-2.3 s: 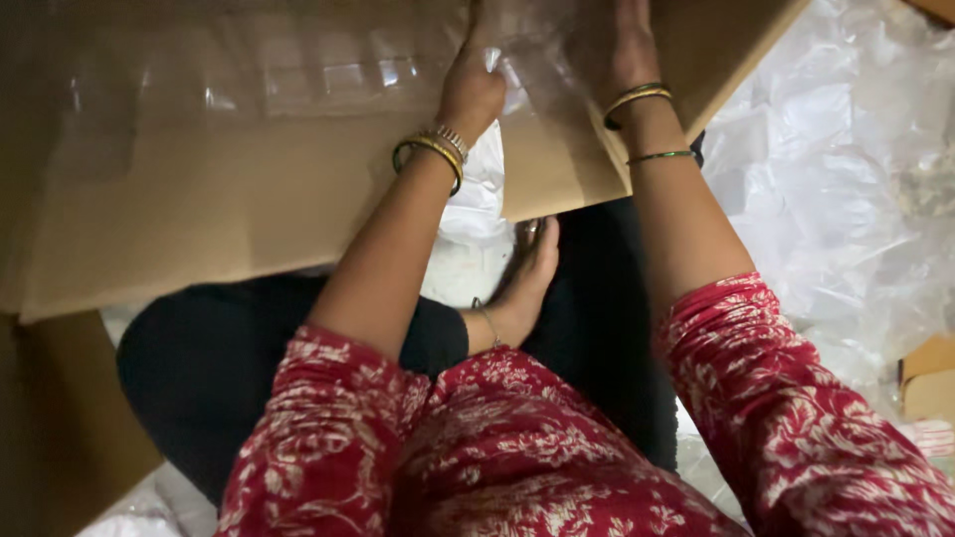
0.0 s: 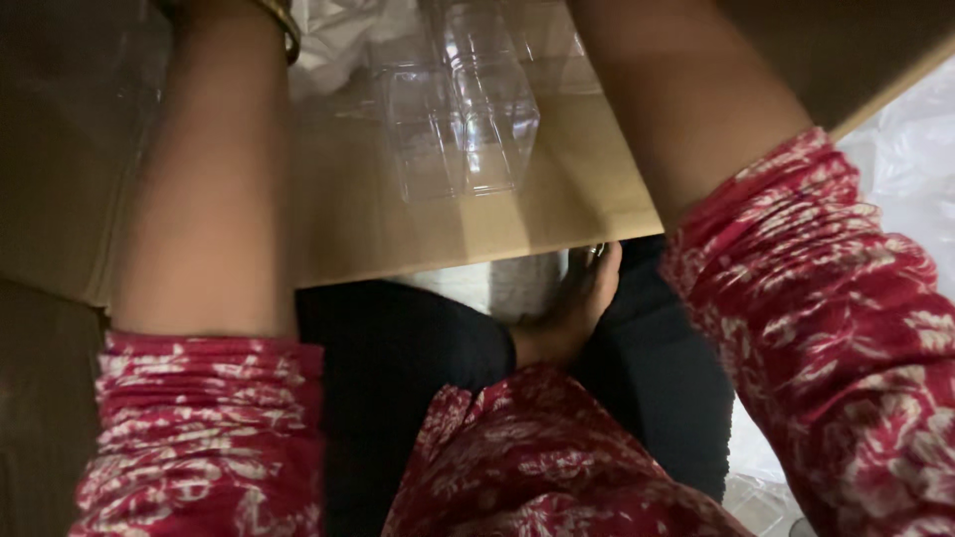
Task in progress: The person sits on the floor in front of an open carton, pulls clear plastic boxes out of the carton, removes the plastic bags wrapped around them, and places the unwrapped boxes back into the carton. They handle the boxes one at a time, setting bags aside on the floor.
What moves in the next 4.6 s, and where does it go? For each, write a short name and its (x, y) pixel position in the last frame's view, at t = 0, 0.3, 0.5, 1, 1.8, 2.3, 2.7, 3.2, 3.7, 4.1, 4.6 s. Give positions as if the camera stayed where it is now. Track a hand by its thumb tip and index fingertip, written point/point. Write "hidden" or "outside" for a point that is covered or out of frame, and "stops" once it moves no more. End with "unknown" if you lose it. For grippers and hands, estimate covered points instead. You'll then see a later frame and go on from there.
bunch of thin plastic bags: hidden hidden (379, 290) (468, 350) (516, 409) (497, 410) (503, 414) (462, 290) (519, 372) (512, 383) (526, 345)
clear plastic bag: hidden hidden hidden hidden (540, 377) (541, 386) (548, 382) (516, 205) (568, 331) (607, 407) (944, 298)
clear plastic box: (492, 112) (492, 112) (501, 154) (509, 184) (509, 184) (509, 184) (509, 184) (518, 183) (574, 312) (603, 399) (941, 306)
clear plastic box: (422, 127) (422, 127) (419, 160) (434, 204) stops

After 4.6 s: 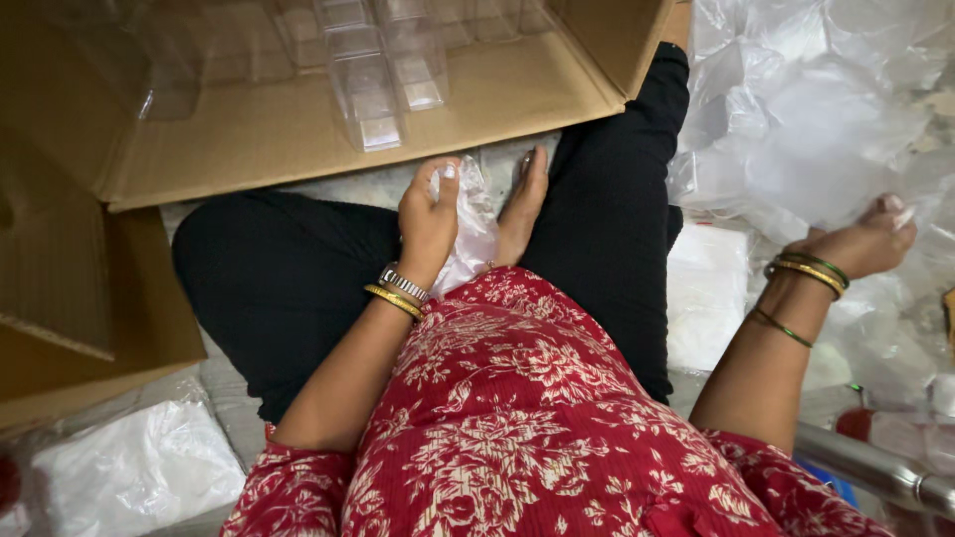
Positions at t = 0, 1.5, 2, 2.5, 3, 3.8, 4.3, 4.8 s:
bunch of thin plastic bags: (466, 231) (409, 236) (421, 250) (305, 191) (385, 199) (432, 228) (441, 204) (446, 210)
clear plastic bag: hidden (443, 203) (451, 196) (328, 62) (352, 89) (666, 170) (818, 124) hidden
clear plastic box: (369, 92) (369, 92) (369, 92) (369, 92) (389, 116) (680, 165) (819, 131) hidden
left hand: (456, 179)/(453, 163) (407, 167)/(401, 165) (407, 166)/(425, 181) (340, 97)/(332, 90) (354, 113)/(360, 101) (439, 169)/(424, 145) (431, 157)/(429, 137) (446, 171)/(434, 155)
right hand: (881, 197)/(887, 197) (469, 144)/(460, 158) (489, 110)/(474, 131) (431, 71)/(430, 46) (437, 84)/(429, 70) (763, 159)/(750, 150) (740, 182)/(801, 165) (733, 106)/(793, 75)

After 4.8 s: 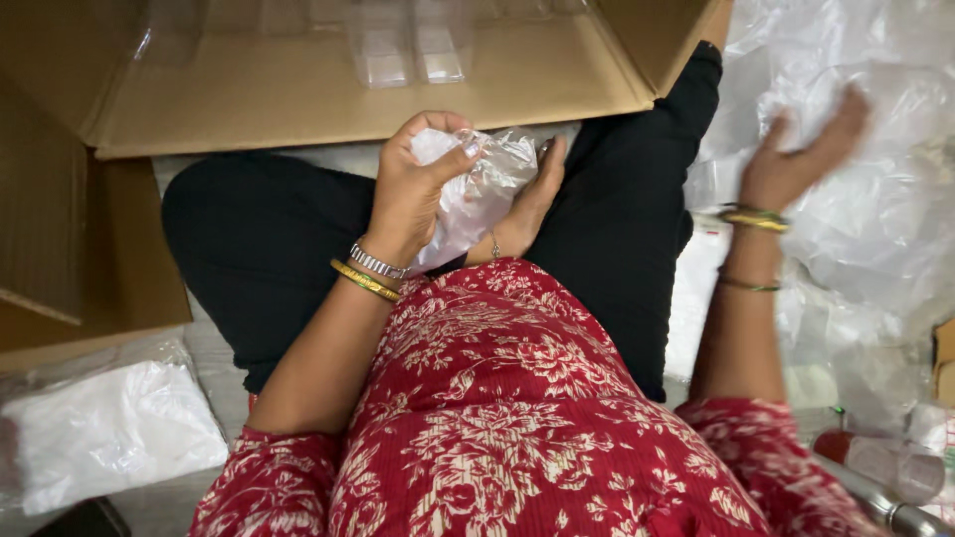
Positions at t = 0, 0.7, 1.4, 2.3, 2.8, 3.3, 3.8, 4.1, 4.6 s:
bunch of thin plastic bags: (470, 191) (430, 195) (443, 201) (426, 106) (456, 170) (463, 174) (474, 165) (465, 163) (450, 167)
clear plastic bag: hidden (467, 170) (476, 161) (460, 87) (514, 180) (810, 168) (858, 201) hidden hidden
clear plastic box: (440, 42) (440, 42) (440, 42) (461, 60) (515, 163) (817, 172) (857, 205) hidden hidden
left hand: (474, 150)/(464, 132) (429, 118)/(429, 117) (415, 88)/(435, 119) (431, 22)/(422, 9) (458, 78)/(462, 104) (462, 127)/(460, 108) (484, 138)/(473, 114) (483, 137)/(462, 117) (470, 142)/(445, 105)
right hand: (773, 111)/(841, 85) (487, 138)/(485, 130) (495, 89)/(496, 99) (513, 42)/outside (549, 121)/(529, 97) (876, 204)/(862, 199) (763, 192)/(802, 172) (780, 169)/(808, 158) (469, 112)/(476, 104)

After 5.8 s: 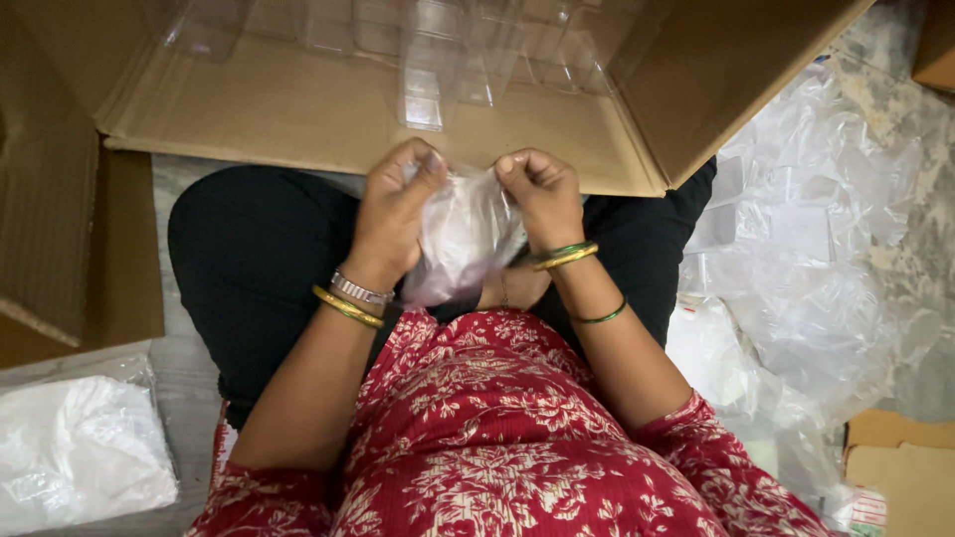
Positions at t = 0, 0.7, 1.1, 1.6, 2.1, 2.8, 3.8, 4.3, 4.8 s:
bunch of thin plastic bags: (448, 246) (437, 242) (442, 246) (431, 215) (426, 226) (425, 219) (445, 283) (491, 262) (493, 269)
clear plastic bag: (475, 231) (472, 228) (476, 236) (470, 200) (449, 205) (432, 122) (507, 305) (789, 300) (821, 323)
clear plastic box: (427, 82) (427, 82) (427, 82) (427, 82) (427, 82) (432, 87) (513, 294) (797, 306) (821, 327)
left hand: (437, 159)/(440, 172) (440, 181)/(431, 155) (421, 156)/(424, 180) (430, 113)/(427, 122) (425, 125)/(428, 147) (398, 71)/(391, 75) (467, 191)/(465, 194) (492, 226)/(485, 176) (501, 220)/(500, 185)
right hand: (502, 158)/(497, 167) (519, 162)/(523, 126) (513, 154)/(512, 159) (517, 49)/(498, 57) (455, 128)/(445, 134) (471, 65)/(463, 22) (583, 252)/(570, 240) (824, 329)/(861, 338) (714, 272)/(793, 262)

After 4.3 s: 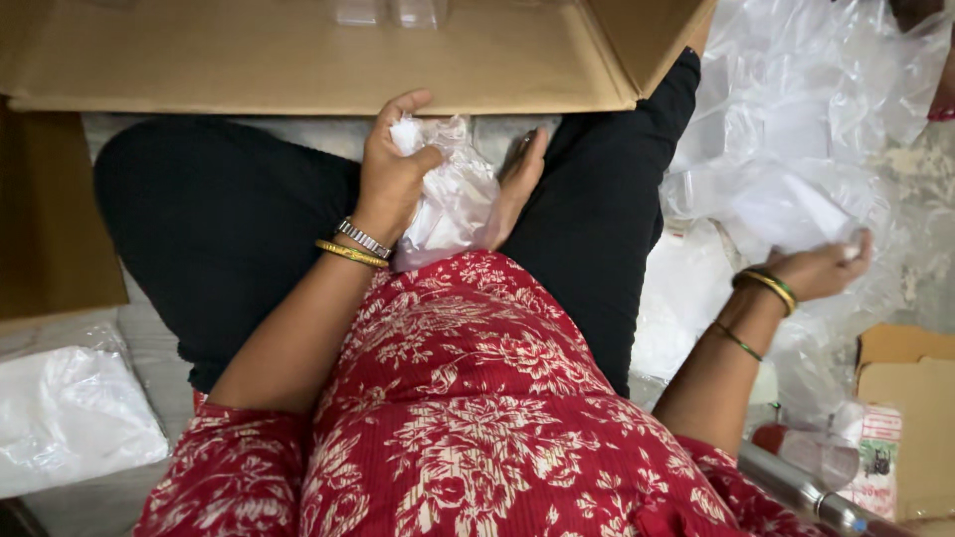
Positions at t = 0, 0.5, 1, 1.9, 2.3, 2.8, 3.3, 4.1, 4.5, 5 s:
bunch of thin plastic bags: (448, 191) (448, 196) (420, 201) (416, 204) (424, 212) (405, 130) (404, 120) (397, 177) (402, 178) (389, 183)
clear plastic bag: (791, 209) (825, 229) hidden hidden hidden hidden hidden hidden hidden hidden
clear plastic bag: hidden hidden (441, 200) (450, 194) (457, 192) outside outside (409, 20) (408, 25) (445, 49)
clear plastic box: (798, 213) (825, 234) hidden hidden hidden hidden hidden hidden hidden hidden
clear plastic box: (419, 12) (419, 12) (419, 12) (419, 12) (419, 12) hidden hidden (448, 71) (455, 73) (454, 86)
left hand: (443, 151)/(429, 97) (449, 143)/(443, 104) (451, 135)/(446, 124) (426, 112)/(423, 114) (424, 99)/(437, 118) outside outside (413, 44)/(405, 52) (405, 41)/(401, 40) (413, 42)/(417, 57)
right hand: (825, 233)/(866, 240) (709, 187)/(794, 166) (480, 163)/(473, 140) (492, 126)/(486, 127) (501, 83)/(490, 108) outside outside (495, 63)/(494, 62) (505, 58)/(492, 61) (497, 76)/(496, 69)

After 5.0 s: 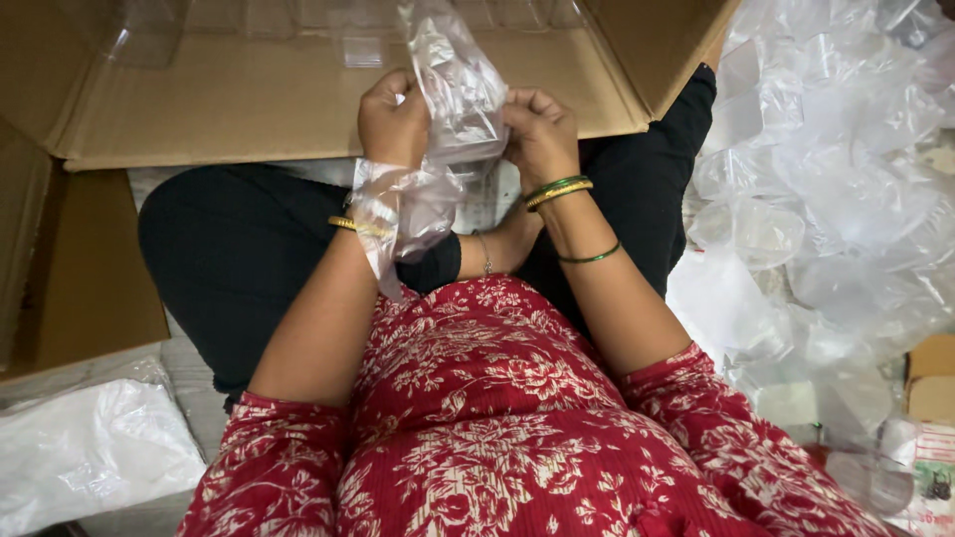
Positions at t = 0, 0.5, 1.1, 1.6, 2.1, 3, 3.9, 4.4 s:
bunch of thin plastic bags: (406, 216) (403, 240) (429, 266) (424, 266) (439, 266) (444, 246) (397, 263) (376, 141)
clear plastic bag: (455, 87) (439, 97) (442, 186) (509, 232) (517, 298) hidden hidden hidden
clear plastic bag: hidden hidden hidden hidden hidden hidden (428, 188) (392, 75)
clear plastic box: (466, 119) (455, 141) (475, 201) (514, 228) (519, 290) hidden hidden hidden
left hand: (424, 83)/(429, 95) (422, 121)/(430, 127) (442, 151)/(457, 176) (464, 146)/(461, 191) (472, 142)/(453, 179) (477, 165)/(471, 102) (391, 113)/(400, 124) (343, 12)/(336, 15)
right hand: (507, 109)/(506, 102) (493, 126)/(472, 112) (522, 155)/(508, 145) (529, 172)/(518, 177) (535, 244)/(486, 229) (691, 168)/(648, 166) (466, 96)/(453, 116) outside

